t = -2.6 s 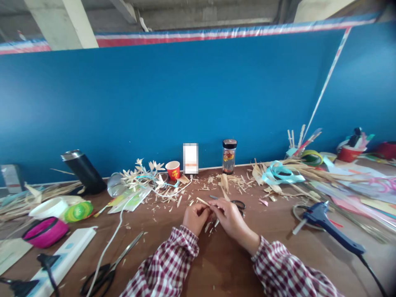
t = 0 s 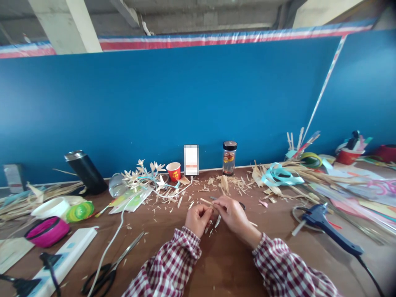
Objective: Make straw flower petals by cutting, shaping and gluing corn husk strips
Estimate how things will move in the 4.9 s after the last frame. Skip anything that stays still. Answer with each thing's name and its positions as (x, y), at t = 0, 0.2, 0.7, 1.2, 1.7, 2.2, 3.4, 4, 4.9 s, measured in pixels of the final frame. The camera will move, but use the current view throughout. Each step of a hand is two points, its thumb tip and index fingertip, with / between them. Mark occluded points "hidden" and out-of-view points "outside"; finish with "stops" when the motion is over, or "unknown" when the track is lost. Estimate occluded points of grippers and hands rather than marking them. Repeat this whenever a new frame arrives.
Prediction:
thin wooden stick: (228, 212) (237, 209) (224, 212) (226, 214) (233, 207) (229, 211) (227, 208) (227, 213) (227, 214)
small corn husk petal: (212, 207) (214, 205) (210, 208) (212, 209) (211, 211) (208, 207) (204, 201) (211, 208) (211, 209)
left hand: (215, 208)/(213, 216) (215, 208)/(214, 214) (213, 208)/(213, 214) (215, 209)/(214, 214) (217, 212)/(215, 219) (210, 208)/(209, 210) (207, 203)/(204, 202) (215, 211)/(214, 210) (214, 209)/(214, 216)
right hand: (216, 205)/(213, 210) (223, 198)/(220, 200) (213, 206)/(210, 204) (215, 206)/(212, 211) (221, 200)/(221, 203) (218, 211)/(215, 209) (218, 202)/(216, 203) (216, 206)/(212, 207) (216, 206)/(212, 209)

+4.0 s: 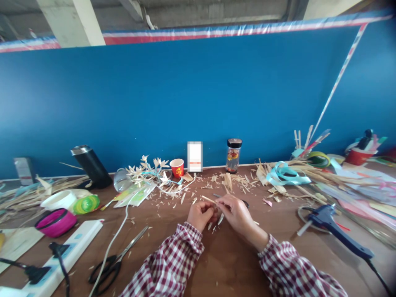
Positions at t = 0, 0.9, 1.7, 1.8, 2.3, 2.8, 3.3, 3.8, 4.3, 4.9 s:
thin wooden stick: (230, 210) (231, 211) (229, 210) (229, 211) (229, 210) (241, 203) (227, 211) (239, 201) (237, 203) (240, 205)
small corn husk petal: (214, 205) (214, 206) (215, 206) (215, 206) (216, 207) (215, 202) (215, 207) (194, 204) (169, 200) hidden
left hand: (218, 208)/(217, 207) (218, 207)/(217, 213) (218, 207)/(218, 208) (216, 207)/(217, 208) (217, 206)/(216, 211) (217, 205)/(215, 210) (218, 207)/(217, 212) (198, 209)/(197, 211) (169, 199)/(170, 201) (199, 207)/(200, 208)
right hand: (219, 203)/(215, 205) (220, 203)/(215, 206) (219, 203)/(215, 207) (219, 203)/(215, 207) (220, 202)/(216, 207) (231, 192)/(228, 194) (218, 204)/(217, 210) (232, 193)/(231, 195) (230, 195)/(228, 197) (230, 195)/(228, 198)

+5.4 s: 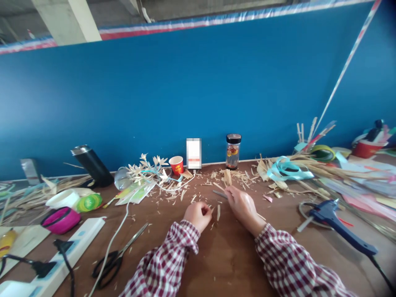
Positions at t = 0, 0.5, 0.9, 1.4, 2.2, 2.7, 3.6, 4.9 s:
thin wooden stick: (239, 201) (225, 208) (227, 210) (229, 211) (233, 208) (229, 209) (231, 212) (242, 206)
small corn husk petal: (211, 211) (205, 200) (208, 204) (211, 205) (214, 206) (207, 205) (209, 204) (215, 204)
left hand: (211, 212)/(210, 215) (208, 201)/(207, 203) (212, 206)/(210, 207) (215, 207)/(214, 213) (216, 209)/(217, 213) (209, 203)/(210, 205) (211, 205)/(213, 210) (212, 204)/(214, 209)
right hand: (228, 191)/(226, 194) (215, 202)/(213, 205) (214, 204)/(207, 203) (215, 203)/(209, 206) (219, 199)/(216, 203) (214, 203)/(211, 205) (214, 203)/(209, 201) (223, 194)/(222, 198)

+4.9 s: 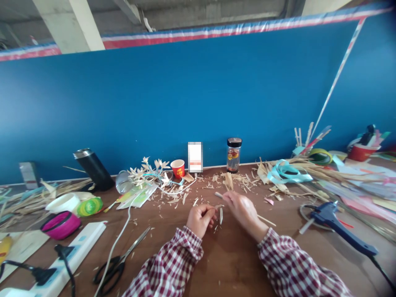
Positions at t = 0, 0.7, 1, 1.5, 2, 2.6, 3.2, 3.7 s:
thin wooden stick: (244, 209) (235, 213) (235, 214) (234, 212) (235, 215) (250, 206) (237, 214) (246, 210)
small corn husk petal: (218, 207) (212, 206) (214, 208) (209, 203) (212, 209) (213, 203) (217, 208) (171, 203)
left hand: (216, 207)/(217, 212) (213, 206)/(212, 210) (216, 208)/(217, 208) (213, 206)/(212, 207) (217, 211)/(217, 213) (215, 207)/(215, 213) (218, 210)/(217, 217) (170, 206)/(171, 205)
right hand: (226, 197)/(225, 201) (221, 211)/(216, 209) (220, 210)/(218, 206) (218, 206)/(215, 204) (217, 208)/(212, 207) (229, 194)/(226, 195) (221, 202)/(219, 206) (226, 199)/(224, 202)

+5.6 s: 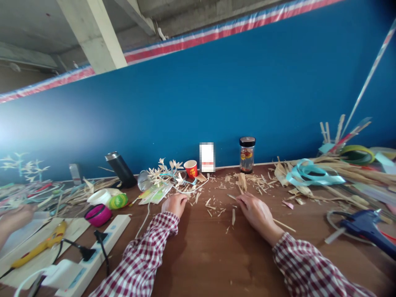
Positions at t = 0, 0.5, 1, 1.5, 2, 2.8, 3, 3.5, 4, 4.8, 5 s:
thin wooden stick: (260, 212) (260, 212) (260, 212) (257, 212) (250, 214) (247, 218) stops
small corn husk petal: (233, 217) (233, 217) (232, 211) (223, 200) (226, 207) (225, 208) (227, 209) (223, 208) (226, 209) (225, 207) (225, 210)
left hand: (186, 199)/(189, 199) (236, 220)/(231, 219) (229, 214)/(231, 216) (226, 206)/(225, 204) (230, 209)/(229, 211) (230, 210)/(229, 214) (231, 209)/(229, 214) (228, 208)/(227, 212) (230, 210)/(230, 215) stops
right hand: (239, 199)/(237, 201) (240, 199)/(238, 203) (239, 199)/(237, 202) (237, 200)/(234, 201) (233, 202)/(230, 195) (229, 208)/(226, 211) (230, 206)/(228, 211) (229, 205)/(225, 198) (229, 207)/(226, 212) (229, 205)/(225, 201) (229, 207)/(223, 203)

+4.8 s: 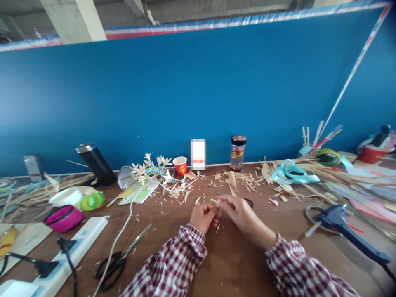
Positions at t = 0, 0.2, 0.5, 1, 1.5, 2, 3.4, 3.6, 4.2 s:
thin wooden stick: (240, 214) (239, 217) (255, 208) (244, 211) (238, 214) (239, 215) (238, 215) (259, 209) (244, 221)
small corn husk petal: (218, 205) (218, 209) (222, 206) (217, 209) (216, 206) (218, 208) (218, 208) (217, 200) (203, 194)
left hand: (220, 207)/(219, 212) (222, 209)/(221, 214) (224, 210)/(221, 216) (219, 212)/(218, 216) (218, 206)/(218, 208) (222, 211)/(221, 211) (224, 210)/(221, 216) (218, 203)/(217, 208) (205, 196)/(205, 201)
right hand: (222, 203)/(217, 200) (221, 205)/(215, 202) (233, 194)/(228, 190) (227, 208)/(220, 203) (222, 208)/(221, 200) (221, 205)/(219, 210) (221, 204)/(219, 213) (236, 195)/(233, 198) unknown

